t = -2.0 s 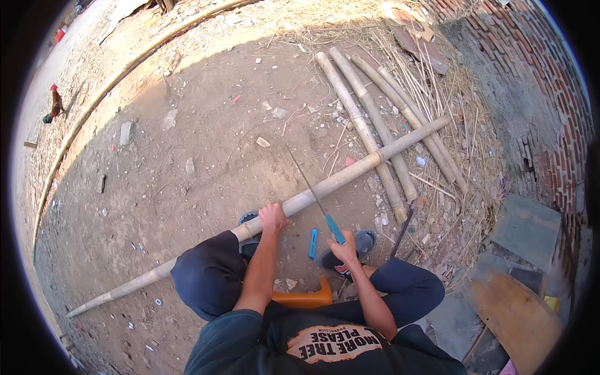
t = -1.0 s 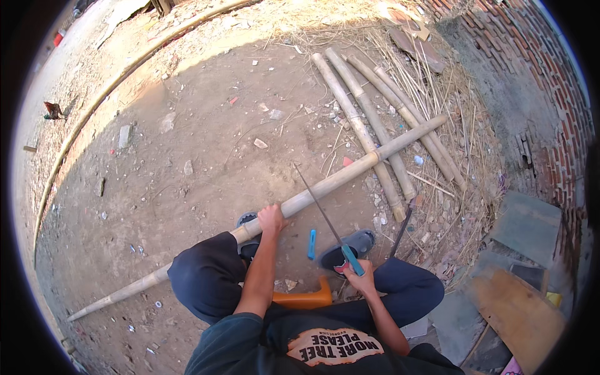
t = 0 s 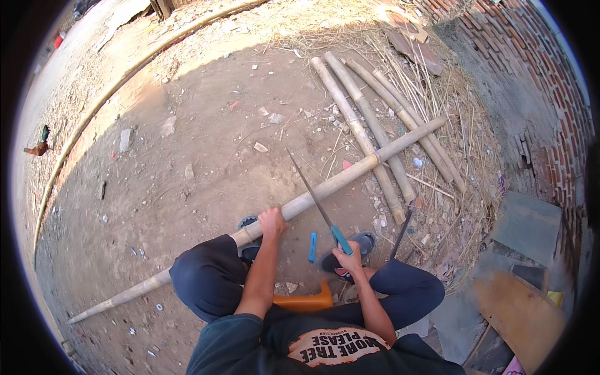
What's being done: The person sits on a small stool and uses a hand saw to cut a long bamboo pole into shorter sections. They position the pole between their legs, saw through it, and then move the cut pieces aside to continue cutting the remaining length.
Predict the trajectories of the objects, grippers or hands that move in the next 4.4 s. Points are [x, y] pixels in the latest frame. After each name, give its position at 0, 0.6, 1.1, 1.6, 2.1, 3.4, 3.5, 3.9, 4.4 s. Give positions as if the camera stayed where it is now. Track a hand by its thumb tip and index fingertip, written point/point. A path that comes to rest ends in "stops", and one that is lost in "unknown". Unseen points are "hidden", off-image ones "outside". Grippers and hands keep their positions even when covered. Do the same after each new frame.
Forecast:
hand saw with teal handle: [319, 204] [317, 205] [315, 194] [322, 201] [324, 198] [338, 151] [350, 132] [415, 141] [453, 268]
long tapered bamboo pole: [291, 209] [291, 208] [292, 204] [295, 213] [298, 208] [297, 192] [301, 203] stops
left hand: [282, 221]/[278, 212] [281, 220]/[277, 213] [284, 216]/[279, 208] [290, 223]/[284, 215] [290, 220]/[284, 211] [284, 200]/[284, 192] [288, 212]/[288, 203] [292, 220]/[287, 206] [290, 219]/[286, 206]
right hand: [335, 250]/[342, 254] [331, 246]/[338, 252] [329, 233]/[337, 237] [339, 236]/[344, 238] [335, 226]/[343, 233] [352, 132]/[352, 136] [354, 110]/[355, 115] [453, 162]/[446, 166] [445, 271]/[442, 275]

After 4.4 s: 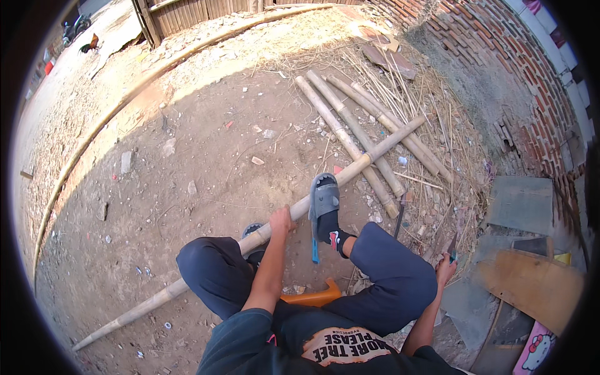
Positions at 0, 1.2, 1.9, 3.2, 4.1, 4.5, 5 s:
hand saw with teal handle: [453, 248] [419, 260] [408, 249] [420, 260] [408, 251] [391, 257] [394, 258]
long tapered bamboo pole: [296, 211] [285, 217] [276, 218] [278, 222] [270, 224] [277, 224] [277, 224]
left hand: [292, 225]/[287, 214] [268, 234]/[263, 224] [261, 234]/[251, 218] [272, 235]/[262, 218] [268, 234]/[254, 219] [265, 212]/[252, 196] [305, 172]/[299, 148]
right hand: [445, 253]/[443, 257] [410, 263]/[409, 268] [401, 249]/[397, 254] [410, 256]/[409, 260] [399, 248]/[397, 251] [366, 260]/[373, 263] [367, 258]/[369, 258]

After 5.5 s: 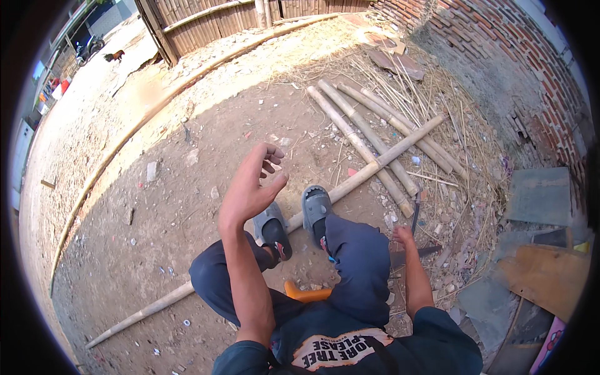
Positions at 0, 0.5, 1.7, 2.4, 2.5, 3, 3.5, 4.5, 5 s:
long tapered bamboo pole: [294, 222] [294, 222] [301, 218] [304, 219] [308, 214] [306, 215] [305, 211] [312, 199] [312, 199]
left hand: [285, 178]/[279, 159] [263, 229]/[255, 209] [268, 230]/[254, 214] [258, 225]/[243, 211] [258, 224]/[245, 209] [255, 219]/[247, 204] [268, 231]/[251, 216] [281, 211]/[267, 198] [303, 242]/[290, 220]
right hand: [395, 226]/[393, 227] [400, 163]/[406, 166] [404, 150]/[406, 158] [413, 145]/[413, 152] [418, 144]/[420, 149] [418, 146]/[418, 150] [419, 143]/[422, 150] [431, 154]/[440, 158] [445, 158]/[445, 162]

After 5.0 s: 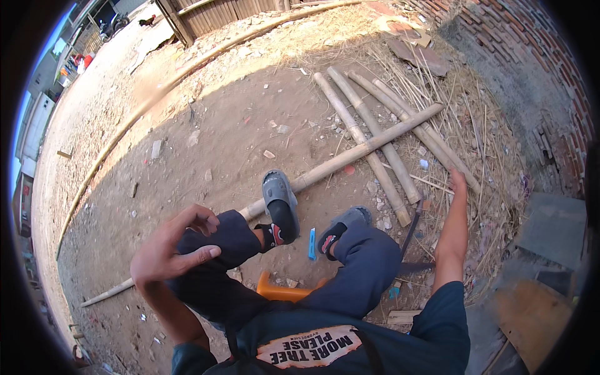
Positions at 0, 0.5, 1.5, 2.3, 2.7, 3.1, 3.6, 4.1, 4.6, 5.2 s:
long tapered bamboo pole: [270, 201] [270, 201] [265, 198] [258, 208] [261, 207] [258, 198] [260, 201] [263, 199] [273, 204] [272, 195]
left hand: [222, 247]/[215, 222] [239, 214]/[235, 194] [236, 216]/[233, 202] [236, 219]/[231, 205] [233, 225]/[229, 209] [233, 225]/[228, 208] [239, 223]/[235, 207] [267, 214]/[257, 193] [268, 227]/[266, 211] [268, 221]/[267, 212]
right hand: [437, 170]/[437, 174] [405, 167]/[409, 162] [319, 183]/[315, 171] [281, 206]/[273, 189] [285, 212]/[278, 202] [280, 196]/[276, 187] [288, 208]/[279, 192] [284, 203]/[279, 198] [287, 206]/[284, 202] [337, 177]/[332, 159]

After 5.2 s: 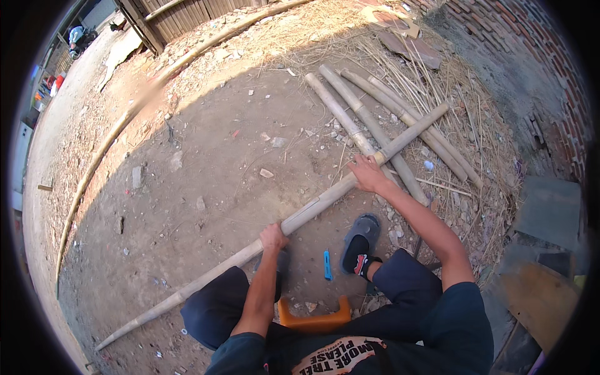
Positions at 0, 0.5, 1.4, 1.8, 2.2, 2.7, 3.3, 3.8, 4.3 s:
hand saw with teal handle: [432, 266] [410, 270] [424, 270] [495, 274] [507, 236] [327, 239] [330, 235] [322, 228] [326, 230]
long tapered bamboo pole: [292, 223] [287, 223] [290, 224] [280, 229] [273, 221] [281, 228] stops
left hand: [283, 239]/[280, 228] [279, 237]/[277, 225] [281, 239]/[278, 226] [269, 244]/[270, 230] [261, 239]/[261, 224] [270, 244]/[268, 231] stops
right hand: [356, 186]/[349, 166] [415, 270]/[422, 264] [410, 288]/[410, 292] [496, 285]/[488, 292] [497, 273]/[489, 283] [353, 266]/[359, 272] [355, 267]/[362, 277] [344, 262]/[352, 267] [354, 268]/[360, 274]

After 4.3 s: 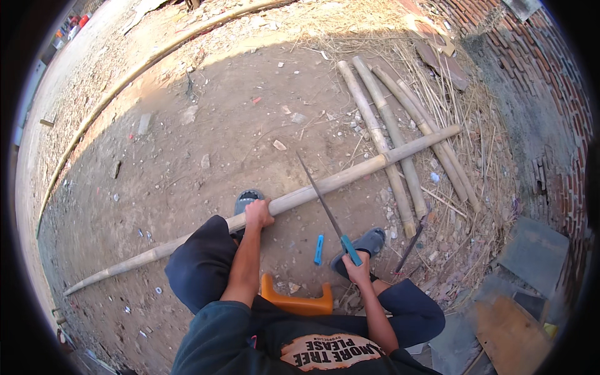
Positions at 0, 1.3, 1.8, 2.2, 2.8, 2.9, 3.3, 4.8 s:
hand saw with teal handle: [329, 213] [331, 226] [332, 228] [335, 237] [333, 227] [325, 208] [333, 234] [328, 217]
right hand: [346, 257]/[350, 264] [344, 271]/[349, 276] [343, 272]/[347, 277] [347, 281]/[352, 288] [346, 271]/[351, 278] [337, 252]/[343, 259] [348, 277]/[352, 285] [338, 266]/[345, 273]

